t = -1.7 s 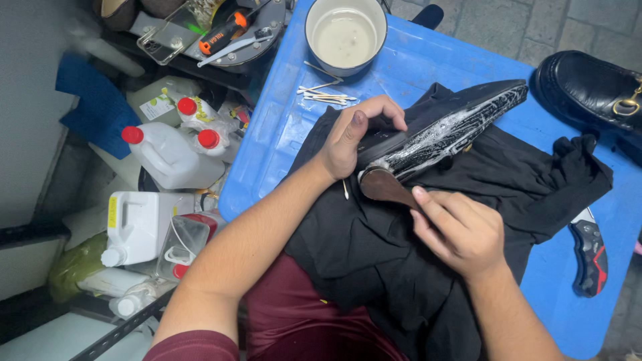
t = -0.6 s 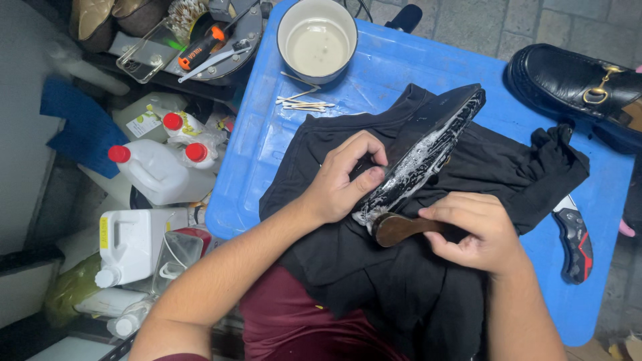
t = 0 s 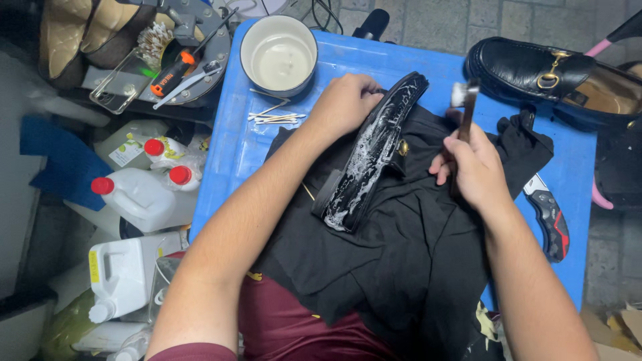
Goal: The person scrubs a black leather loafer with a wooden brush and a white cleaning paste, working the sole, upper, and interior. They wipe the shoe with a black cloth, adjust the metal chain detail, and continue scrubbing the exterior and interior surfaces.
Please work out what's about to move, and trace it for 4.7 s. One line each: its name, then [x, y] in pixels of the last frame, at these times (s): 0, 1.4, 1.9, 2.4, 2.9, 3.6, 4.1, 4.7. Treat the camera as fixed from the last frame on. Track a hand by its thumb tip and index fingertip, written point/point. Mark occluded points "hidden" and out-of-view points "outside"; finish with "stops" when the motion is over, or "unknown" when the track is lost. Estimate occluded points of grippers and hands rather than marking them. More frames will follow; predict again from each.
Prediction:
black leather loafer with gold buckle: [371, 152] [399, 137] [392, 115] [390, 122] [392, 122] [394, 123] [396, 135] [387, 139]
wooden shoe brush: [465, 120] [458, 155] [401, 184] [423, 154] [370, 189] [378, 181] [432, 150] [423, 156]
left hand: [378, 100]/[376, 93] [356, 135]/[358, 136] [336, 133]/[354, 125] [320, 124]/[361, 129] [311, 122]/[366, 132] [307, 116]/[367, 134] [301, 116]/[362, 137] [279, 96]/[350, 131]
right hand: [450, 141]/[444, 119] [455, 185]/[465, 161] [417, 200]/[421, 182] [426, 170]/[439, 152] [398, 207]/[402, 188] [402, 199]/[407, 184] [435, 173]/[449, 155] [435, 176]/[449, 159]

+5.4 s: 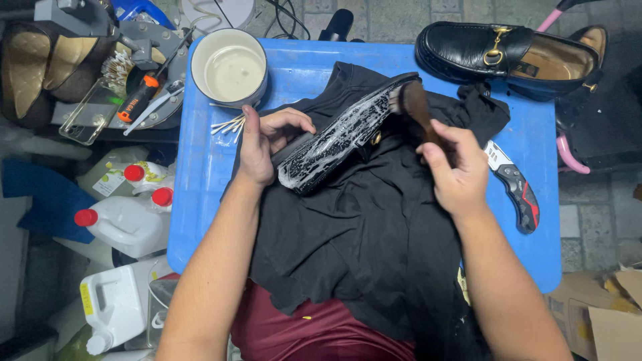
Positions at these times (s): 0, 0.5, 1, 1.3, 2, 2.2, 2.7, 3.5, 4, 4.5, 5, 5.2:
wooden shoe brush: [420, 114] [426, 101] [435, 99] [427, 98] [429, 94] [403, 114] [409, 110] [397, 123] [323, 196] [369, 138] [333, 171] [403, 116]
left hand: [239, 107]/[309, 132] [242, 105]/[306, 131] [243, 103]/[306, 131] [243, 104]/[304, 130] [246, 106]/[305, 132] [248, 106]/[305, 133] [241, 107]/[306, 133] [240, 111]/[310, 133] [245, 110]/[312, 130] [244, 122]/[315, 140] stops
right hand: [427, 146]/[432, 126] [428, 131]/[432, 119] [432, 124]/[438, 115] [423, 132]/[430, 119] [427, 128]/[431, 116] [414, 141]/[422, 121] [418, 141]/[425, 127] [401, 148]/[411, 139] [355, 205]/[349, 190] [375, 160]/[383, 140] [357, 186]/[358, 168] [406, 142]/[416, 125]

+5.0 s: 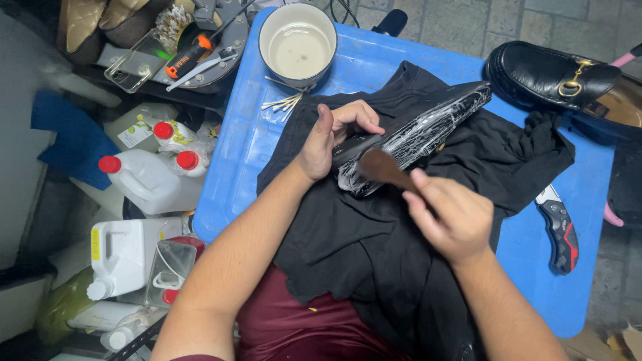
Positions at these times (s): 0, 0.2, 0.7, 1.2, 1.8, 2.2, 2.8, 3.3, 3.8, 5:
wooden shoe brush: [389, 172] [476, 131] [412, 167] [485, 118] [502, 112] [494, 112] [377, 192] [373, 185] [442, 153] [462, 126]
left hand: [314, 105]/[373, 138] [319, 104]/[375, 137] [326, 102]/[373, 137] [330, 98]/[374, 133] [327, 96]/[370, 131] [324, 94]/[369, 129] [322, 94]/[368, 130] [321, 102]/[373, 136] [317, 96]/[370, 128] [322, 91]/[369, 123]
right hand: [409, 192]/[418, 175] [472, 158]/[489, 143] [422, 185]/[432, 163] [475, 152]/[487, 139] [499, 137]/[494, 129] [486, 148]/[495, 133] [398, 211]/[400, 189] [394, 206]/[397, 183] [438, 177]/[452, 158] [473, 155]/[484, 141]

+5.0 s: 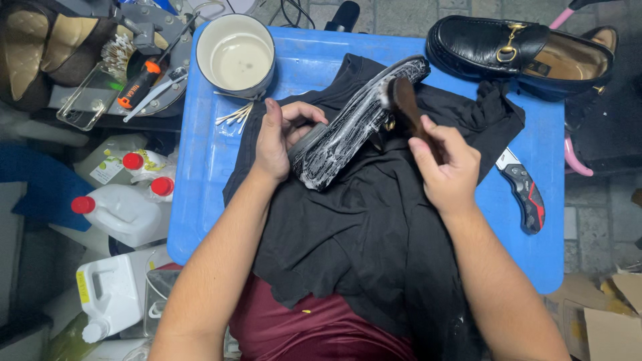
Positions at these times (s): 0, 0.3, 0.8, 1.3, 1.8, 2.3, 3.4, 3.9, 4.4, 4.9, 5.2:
black leather loafer with gold buckle: [356, 122] [358, 122] [360, 123] [358, 127] [355, 121] [367, 128] [367, 132] [356, 137] [354, 137] [340, 149] [353, 140]
wooden shoe brush: [409, 110] [444, 87] [447, 92] [415, 112] [430, 129] [376, 235] stops
left hand: [262, 100]/[320, 122] [267, 104]/[320, 124] [269, 108]/[322, 127] [264, 108]/[324, 130] [248, 102]/[316, 124] [268, 108]/[330, 132] [272, 107]/[331, 133] [266, 102]/[327, 131] [268, 106]/[328, 130] [273, 115]/[328, 133] [274, 112]/[333, 131]
right hand: [425, 136]/[434, 121] [442, 121]/[444, 109] [453, 115]/[444, 117] [419, 144]/[429, 129] [437, 164]/[440, 154] [432, 191]/[436, 186] [459, 94]/[466, 88] [410, 120]/[416, 114] [404, 121]/[404, 83] [371, 145]/[358, 124] [402, 107]/[393, 85]

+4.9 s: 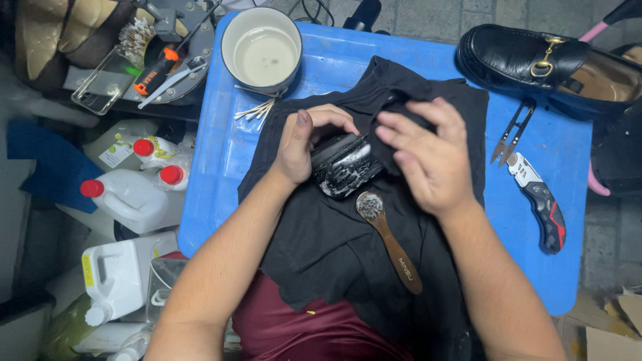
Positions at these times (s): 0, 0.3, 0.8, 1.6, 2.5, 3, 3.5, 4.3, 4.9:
black leather loafer with gold buckle: [361, 152] [378, 145] [376, 149] [373, 148] [361, 141] [367, 141] [386, 109] [406, 95] [404, 87]
black cloth: [376, 216] [376, 214] [376, 218] [374, 222] [368, 222] [365, 223] [365, 221] [371, 229] [372, 226]
left hand: [296, 112]/[349, 134] [299, 110]/[355, 133] [308, 116]/[360, 140] [307, 110]/[354, 137] [283, 93]/[347, 121] [293, 101]/[350, 129] [296, 113]/[359, 127] [370, 119]/[388, 106] [357, 108]/[388, 105]
right hand: [395, 151]/[383, 128] [432, 114]/[424, 89] [412, 132]/[411, 113] [410, 137]/[413, 120] [369, 181]/[360, 136] [360, 192]/[351, 148] [358, 204]/[338, 195] [404, 164]/[401, 115] [400, 167]/[396, 131]

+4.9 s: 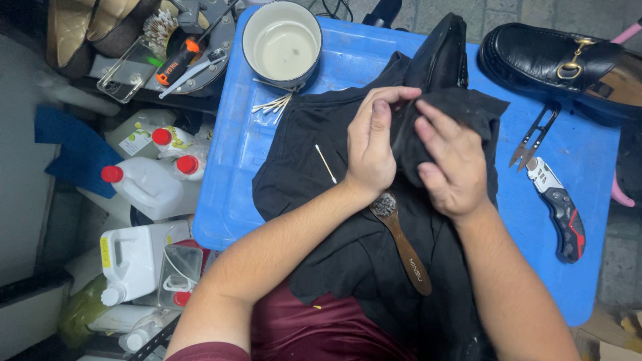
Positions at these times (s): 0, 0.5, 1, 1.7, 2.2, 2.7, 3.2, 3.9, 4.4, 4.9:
black leather loafer with gold buckle: [429, 80] [430, 83] [433, 79] [432, 105] [402, 125] [382, 142] [381, 143] [397, 131] [404, 135] [406, 138]
left hand: [379, 99]/[411, 99] [366, 99]/[405, 94] [387, 116]/[416, 99] [379, 108]/[412, 106] [347, 92]/[380, 109] [344, 108]/[369, 125] [352, 121]/[369, 126] [331, 96]/[358, 114] [348, 124]/[366, 121] [355, 132]/[368, 124]
right hand: [420, 162]/[417, 125] [398, 178]/[407, 119] [414, 153]/[416, 124] [455, 129]/[459, 102] [442, 141]/[442, 117] [415, 145]/[419, 127] [418, 144]/[422, 131] [476, 111]/[486, 97] [480, 111]/[485, 105] [481, 110]/[491, 107]

